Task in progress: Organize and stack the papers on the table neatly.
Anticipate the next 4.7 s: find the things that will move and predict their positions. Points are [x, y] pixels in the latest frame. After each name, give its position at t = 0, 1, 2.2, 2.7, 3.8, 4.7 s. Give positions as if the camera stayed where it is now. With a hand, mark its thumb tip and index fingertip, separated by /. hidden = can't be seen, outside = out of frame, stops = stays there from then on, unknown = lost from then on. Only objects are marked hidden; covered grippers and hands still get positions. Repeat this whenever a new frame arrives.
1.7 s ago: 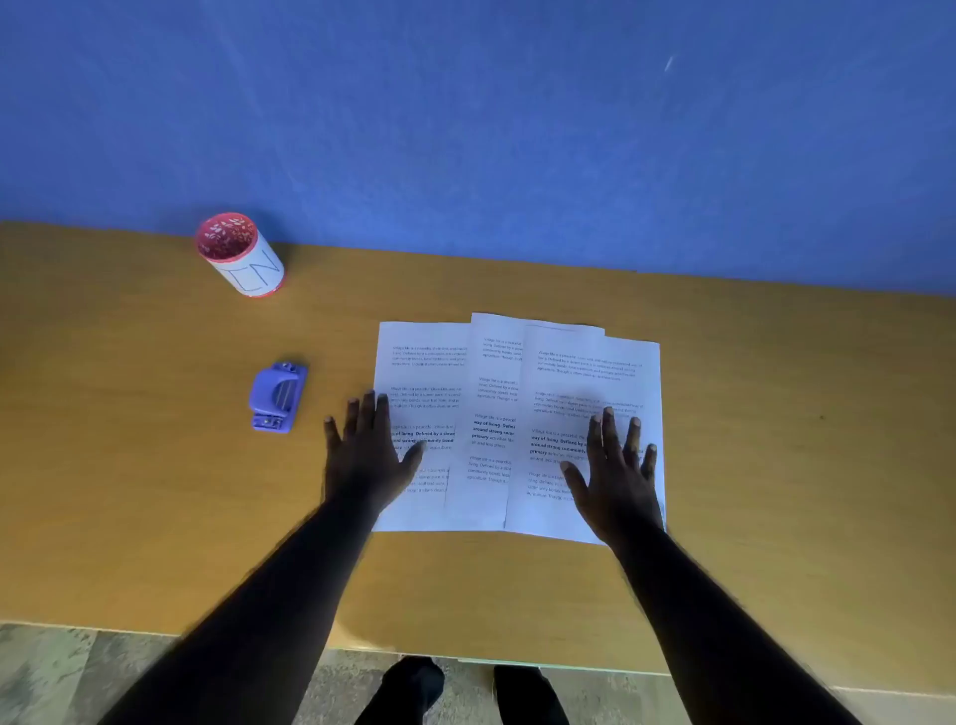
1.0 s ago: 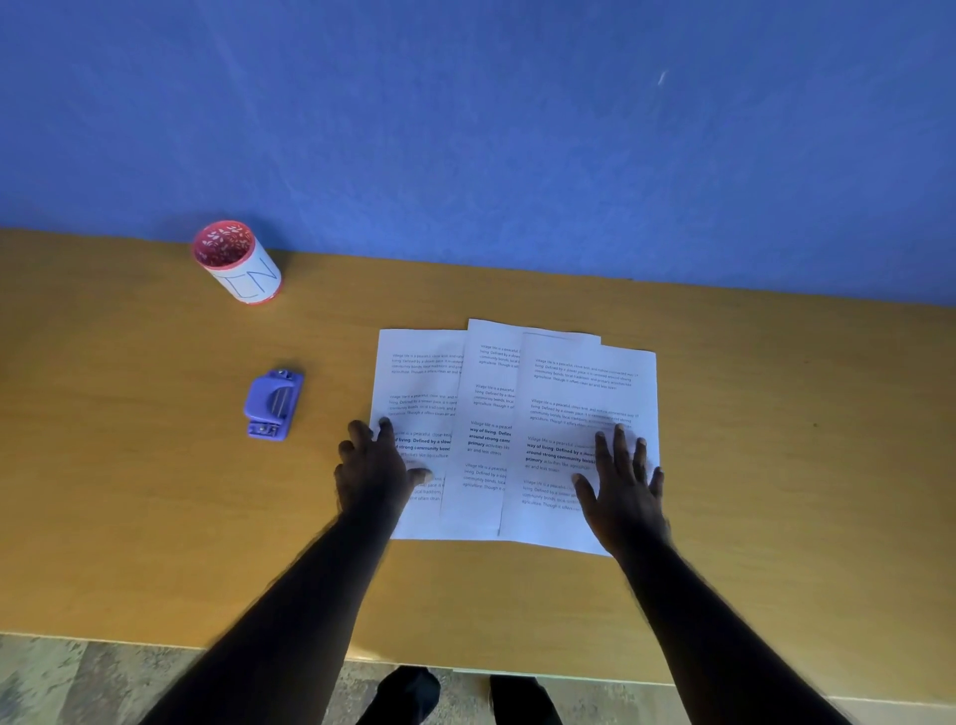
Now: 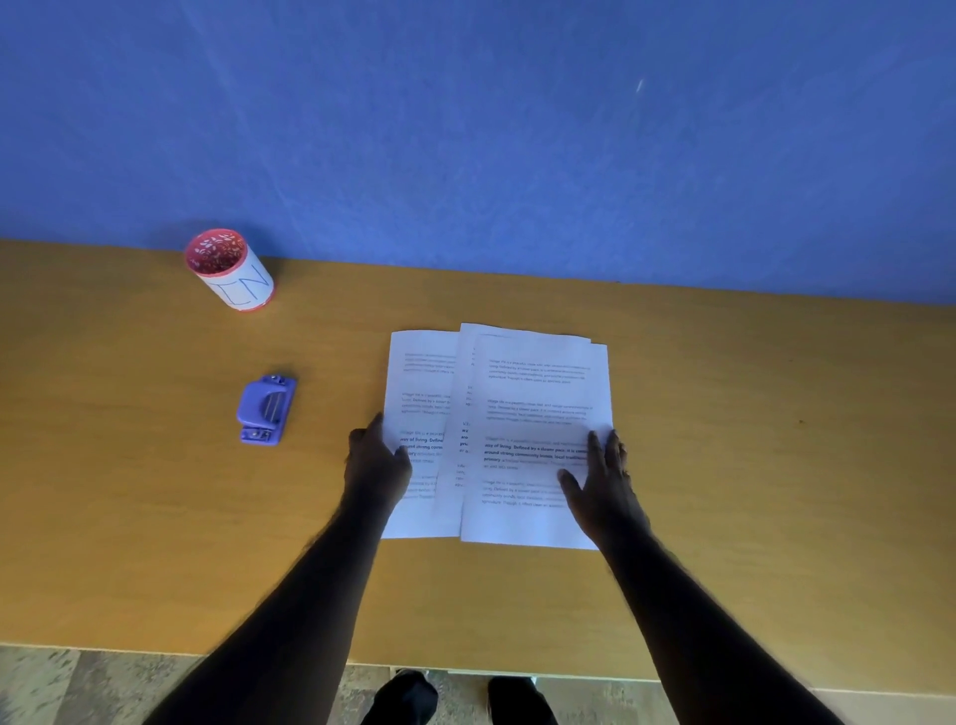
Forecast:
stack of printed white papers: [499, 437] [510, 447] [522, 376] [486, 337] [491, 375] [477, 369]
left hand: [399, 449]/[392, 414] [447, 467]/[451, 442] [476, 377]/[477, 358] [444, 341]/[449, 329] [406, 379]/[409, 359] [404, 377]/[408, 358]
right hand: [564, 470]/[598, 430] [562, 454]/[549, 447] [557, 405]/[563, 369] [579, 400]/[630, 388] [590, 411]/[586, 393] [561, 407]/[592, 410]

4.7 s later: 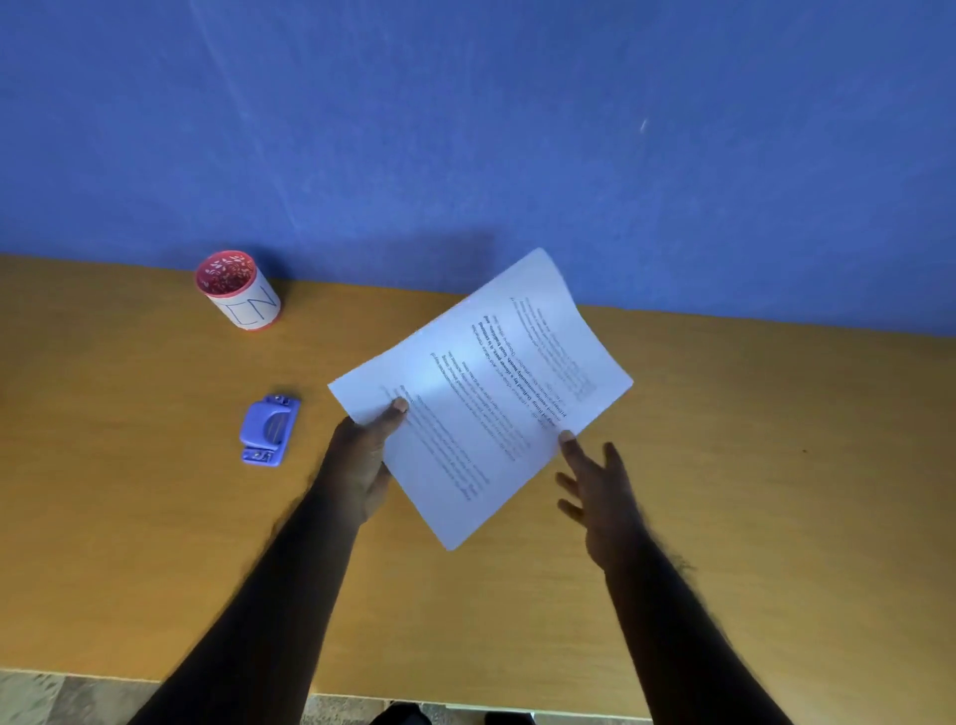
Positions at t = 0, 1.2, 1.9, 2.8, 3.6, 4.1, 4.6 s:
stack of printed white papers: [481, 395] [508, 411] [475, 402] [496, 412] [458, 385] [461, 427] [447, 438]
left hand: [408, 402]/[413, 383] [454, 413]/[457, 383] [438, 419]/[437, 394] [392, 418]/[399, 394] [392, 437]/[393, 423] [420, 510]/[416, 489] [253, 417]/[240, 415]
right hand: [563, 435]/[594, 437] [551, 441]/[553, 418] [566, 450]/[552, 437] [604, 436]/[602, 425] [570, 426]/[587, 418] [522, 442]/[513, 432] [496, 454]/[491, 447]

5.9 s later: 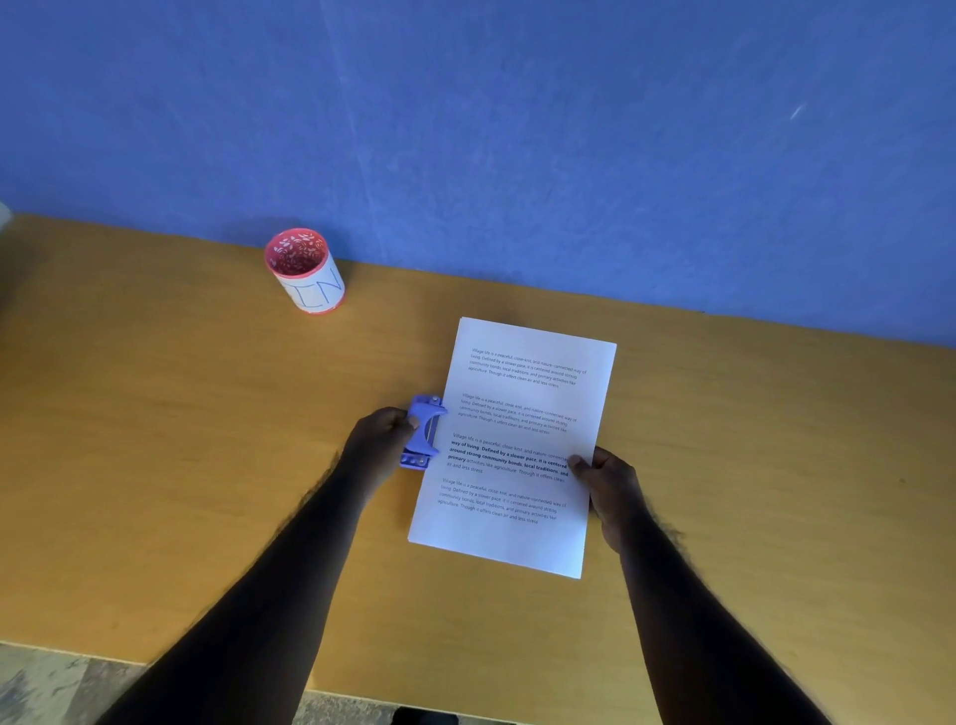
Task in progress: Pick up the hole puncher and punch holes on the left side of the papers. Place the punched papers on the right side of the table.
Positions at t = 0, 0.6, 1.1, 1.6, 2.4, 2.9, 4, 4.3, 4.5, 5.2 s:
stack of printed white papers: [515, 441] [515, 442] [513, 444] [513, 443] [514, 446] [516, 444] [682, 404] [714, 377] [784, 360] [804, 443]
purple hole puncher: [423, 432] [436, 430] [438, 429] [436, 429] [364, 423] [318, 419] stops
left hand: [413, 419]/[415, 434] [439, 419]/[429, 410] [439, 427]/[431, 427] [440, 422]/[432, 420] unknown
right hand: [570, 461]/[565, 453] [570, 461]/[566, 454] [571, 461]/[566, 452] [570, 460]/[564, 452] [569, 463]/[563, 456] [572, 462]/[565, 453] [735, 440]/[746, 429] [766, 415]/[772, 405] [846, 398]/[845, 390] [861, 450]/[871, 433]

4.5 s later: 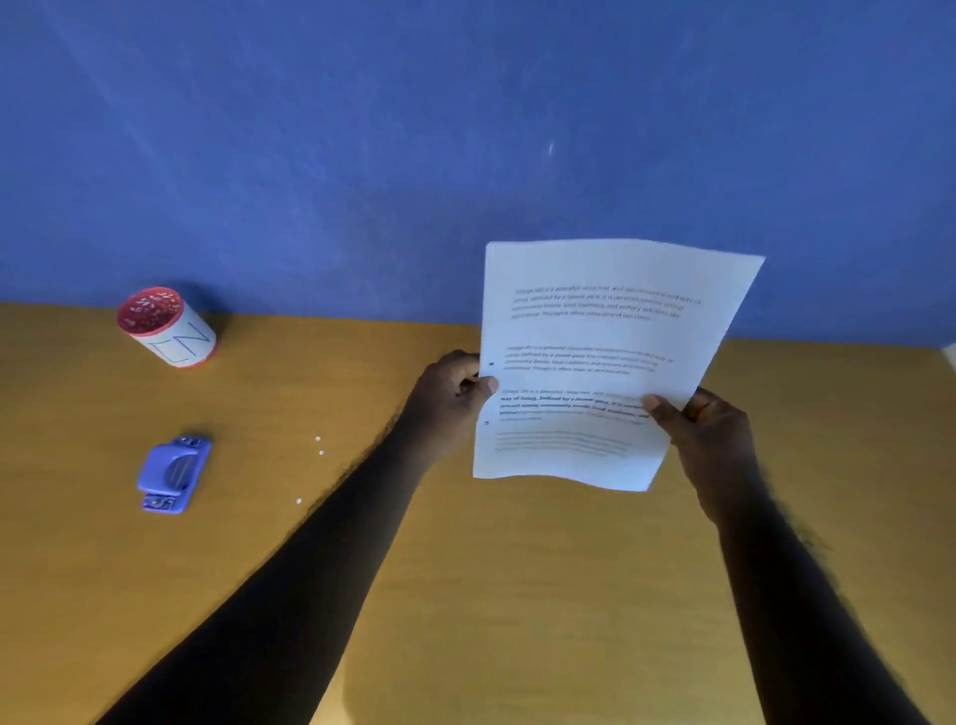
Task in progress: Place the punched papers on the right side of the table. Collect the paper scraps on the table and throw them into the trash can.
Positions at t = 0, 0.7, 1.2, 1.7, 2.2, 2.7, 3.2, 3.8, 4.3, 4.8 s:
stack of printed white papers: [586, 369] [661, 446] stops
left hand: [491, 379]/[501, 374] [595, 434]/[582, 396] [598, 443]/[589, 402] [478, 427]/[477, 398] [273, 466]/[312, 427] [289, 472]/[316, 431] [251, 514]/[259, 503] [238, 510]/[250, 498] [245, 526]/[243, 507] [198, 478]/[216, 460]
right hand: [647, 399]/[647, 391] [713, 447]/[724, 429] [695, 463]/[699, 436] [619, 454]/[634, 422] [370, 480]/[360, 443] [330, 489]/[317, 453] [302, 506]/[311, 489] [297, 495]/[305, 479] [296, 497]/[304, 487] [301, 434]/[314, 439]

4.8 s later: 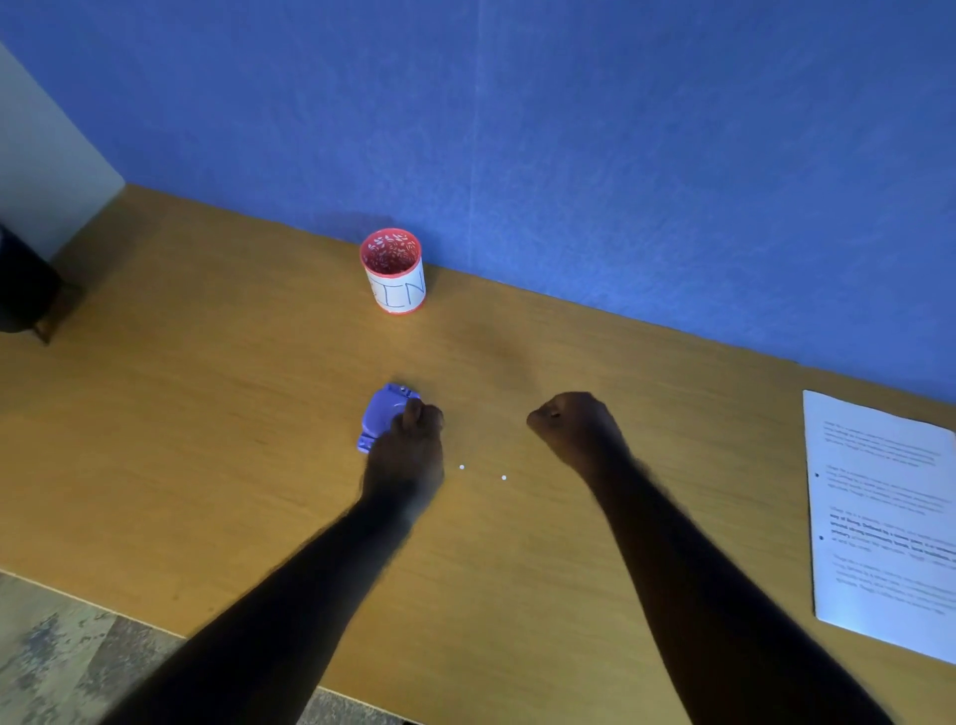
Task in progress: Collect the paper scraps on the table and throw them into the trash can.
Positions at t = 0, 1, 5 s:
left hand: [423, 434]/[434, 418] [370, 242]/[378, 243] [435, 454]/[433, 456]
right hand: [532, 415]/[537, 423] [401, 239]/[406, 239] [523, 468]/[529, 466]

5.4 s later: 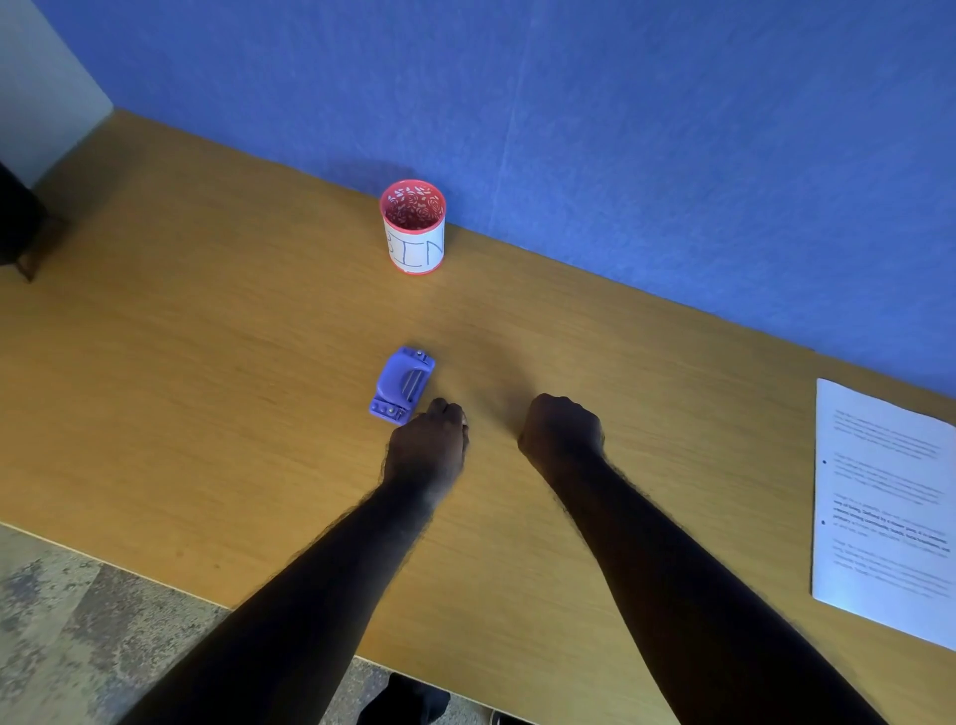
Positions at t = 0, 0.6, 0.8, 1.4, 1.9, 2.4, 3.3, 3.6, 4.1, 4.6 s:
tiny white paper scrap: hidden [525, 441] [525, 441] [525, 441] [525, 441] [532, 419] [544, 379] [504, 312] [425, 298] [425, 298]
left hand: [452, 418]/[448, 420] [453, 380]/[447, 384] [430, 317]/[428, 321] [399, 190]/[400, 184] [355, 248]/[355, 224] [356, 357]/[331, 319] stops

